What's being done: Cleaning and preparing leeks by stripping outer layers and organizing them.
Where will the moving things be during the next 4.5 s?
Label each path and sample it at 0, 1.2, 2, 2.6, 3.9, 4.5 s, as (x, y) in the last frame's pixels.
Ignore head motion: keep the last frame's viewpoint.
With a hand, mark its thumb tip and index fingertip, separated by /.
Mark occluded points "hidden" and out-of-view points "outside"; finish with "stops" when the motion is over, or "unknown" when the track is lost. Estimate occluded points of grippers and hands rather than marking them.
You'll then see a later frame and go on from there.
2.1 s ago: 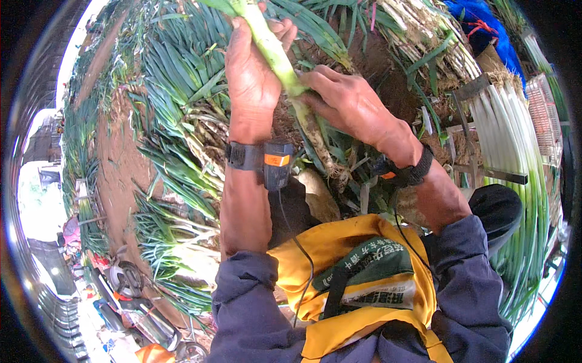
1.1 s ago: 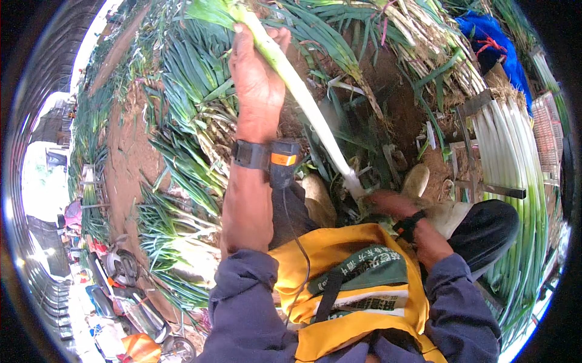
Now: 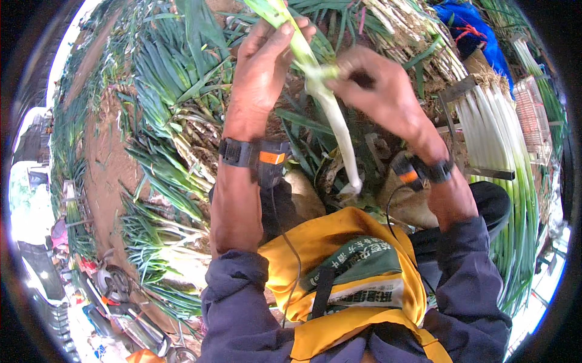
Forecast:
long leek with white stalk: (314, 77) (234, 77) (235, 83) (287, 59) (305, 59) (301, 60)
left hand: (286, 27)/(292, 10) (162, 49)/(180, 36) (175, 80)/(194, 68) (250, 33)/(291, 31) (277, 28)/(314, 15) (267, 28)/(300, 25)
right hand: (333, 83)/(340, 76) (351, 148)/(349, 125) (463, 204)/(460, 193) (326, 35)/(322, 32) (322, 22)/(321, 45) (321, 35)/(324, 17)

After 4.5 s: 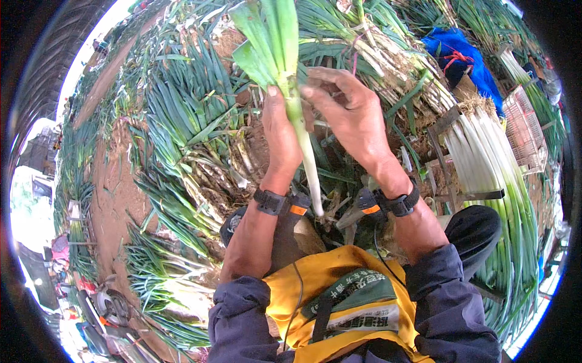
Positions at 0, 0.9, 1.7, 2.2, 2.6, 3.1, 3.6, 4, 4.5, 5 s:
long leek with white stalk: (296, 116) (301, 122) (280, 116) (297, 109) (298, 118) (303, 127) (300, 133) (291, 133) (232, 115) (250, 126)
left hand: (267, 90)/(294, 84) (275, 93)/(295, 80) (244, 95)/(280, 73) (264, 89)/(288, 82) (272, 92)/(283, 86) (276, 93)/(287, 89) (263, 85)/(274, 86) (268, 88)/(277, 84) (173, 84)/(193, 73) (182, 86)/(205, 73)
right hand: (310, 96)/(313, 78) (304, 106)/(301, 88) (302, 100)/(301, 92) (303, 97)/(305, 90) (304, 92)/(305, 95) (296, 90)/(303, 99) (292, 92)/(295, 100) (302, 132)/(301, 126) (339, 221)/(345, 214) (299, 151)/(291, 148)

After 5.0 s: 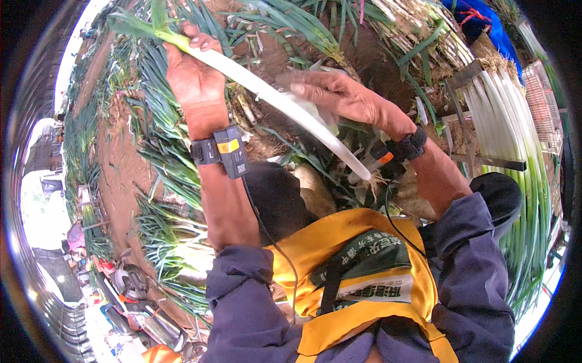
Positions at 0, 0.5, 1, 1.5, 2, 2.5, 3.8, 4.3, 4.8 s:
long leek with white stalk: (241, 75) (232, 81) (237, 76) (244, 73) (224, 82) (236, 76) (237, 76) (263, 59) (261, 54)
left hand: (158, 46)/(183, 27) (156, 45)/(175, 25) (166, 41)/(184, 25) (169, 39)/(188, 22) (147, 64)/(162, 48) (153, 70)/(168, 53) (168, 64)/(181, 62) (203, 68)/(196, 66) (192, 52)/(205, 37)
right hand: (298, 98)/(290, 95) (378, 165)/(373, 157) (309, 116)/(304, 106) (302, 125)/(295, 116) (331, 163)/(325, 147) (359, 177)/(359, 176) (335, 106)/(332, 93) (461, 87)/(469, 82) (333, 118)/(325, 109)

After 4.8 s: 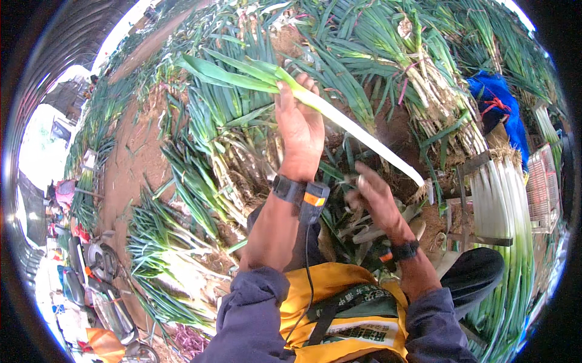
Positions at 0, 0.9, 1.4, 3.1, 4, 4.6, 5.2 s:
long leek with white stalk: (327, 111) (336, 105) (340, 91) (556, 203) hidden hidden hidden
left hand: (276, 85)/(287, 77) (338, 82)/(340, 70) (356, 90)/(355, 74) (443, 157)/(441, 150) (448, 176)/(446, 176) (350, 110)/(375, 109) (256, 158)/(266, 157)
right hand: (363, 181)/(356, 172) (371, 136)/(367, 136) (405, 145)/(408, 144) (545, 263)/(550, 257) (528, 261)/(531, 249) (372, 136)/(359, 110) (303, 158)/(308, 156)

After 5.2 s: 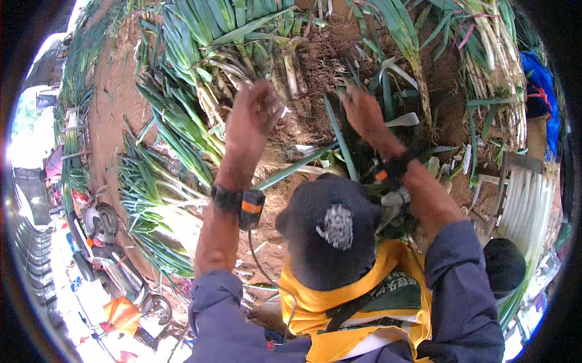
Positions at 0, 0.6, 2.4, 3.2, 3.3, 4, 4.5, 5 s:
leek with broad green leaves: (276, 68) (281, 77) (367, 82) (489, 154) (484, 146) (553, 223) (479, 128) (461, 139)
left hand: (262, 94)/(278, 90) (297, 182)/(298, 181) (287, 155)/(293, 154) (348, 7)/(359, 16) (352, 7)/(362, 15) (343, 8)/(348, 21) outside (471, 8)/outside
right hand: (332, 94)/(338, 90) (315, 128)/(320, 137) (431, 147)/(428, 148) (483, 197)/(486, 190) (478, 198)/(480, 190) (508, 247)/(515, 221) (445, 220)/(463, 198) (457, 131)/(456, 89)

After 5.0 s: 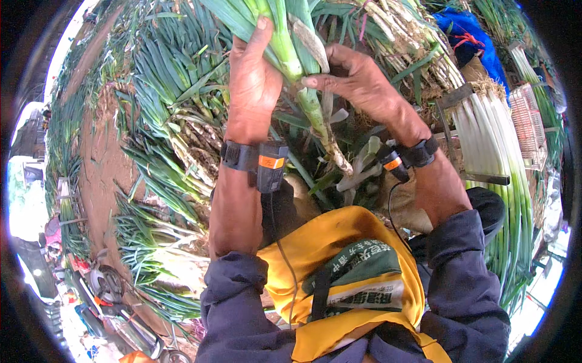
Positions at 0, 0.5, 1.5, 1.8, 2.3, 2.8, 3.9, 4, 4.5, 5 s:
leek with broad green leaves: (300, 86) (285, 80) (267, 73) (267, 72) (285, 41) (317, 66) (294, 83) (292, 85) (258, 97) (275, 81)
left hand: (259, 21)/(275, 7) (229, 20)/(237, 6) (227, 23)/(211, 10) (240, 22)/(225, 5) (273, 29)/(260, 16) (269, 28)/(286, 27) (266, 26)/(264, 19) (254, 20)/(250, 14) (212, 24)/(204, 19) (239, 26)/(234, 18)
right hand: (307, 86)/(308, 65) (308, 90)/(307, 82) (312, 95)/(312, 75) (308, 124)/(306, 116) (299, 81)/(292, 55) (311, 60)/(310, 42) (338, 113)/(329, 101) (339, 136)/(330, 116) (365, 196)/(364, 185) (292, 110)/(301, 90)

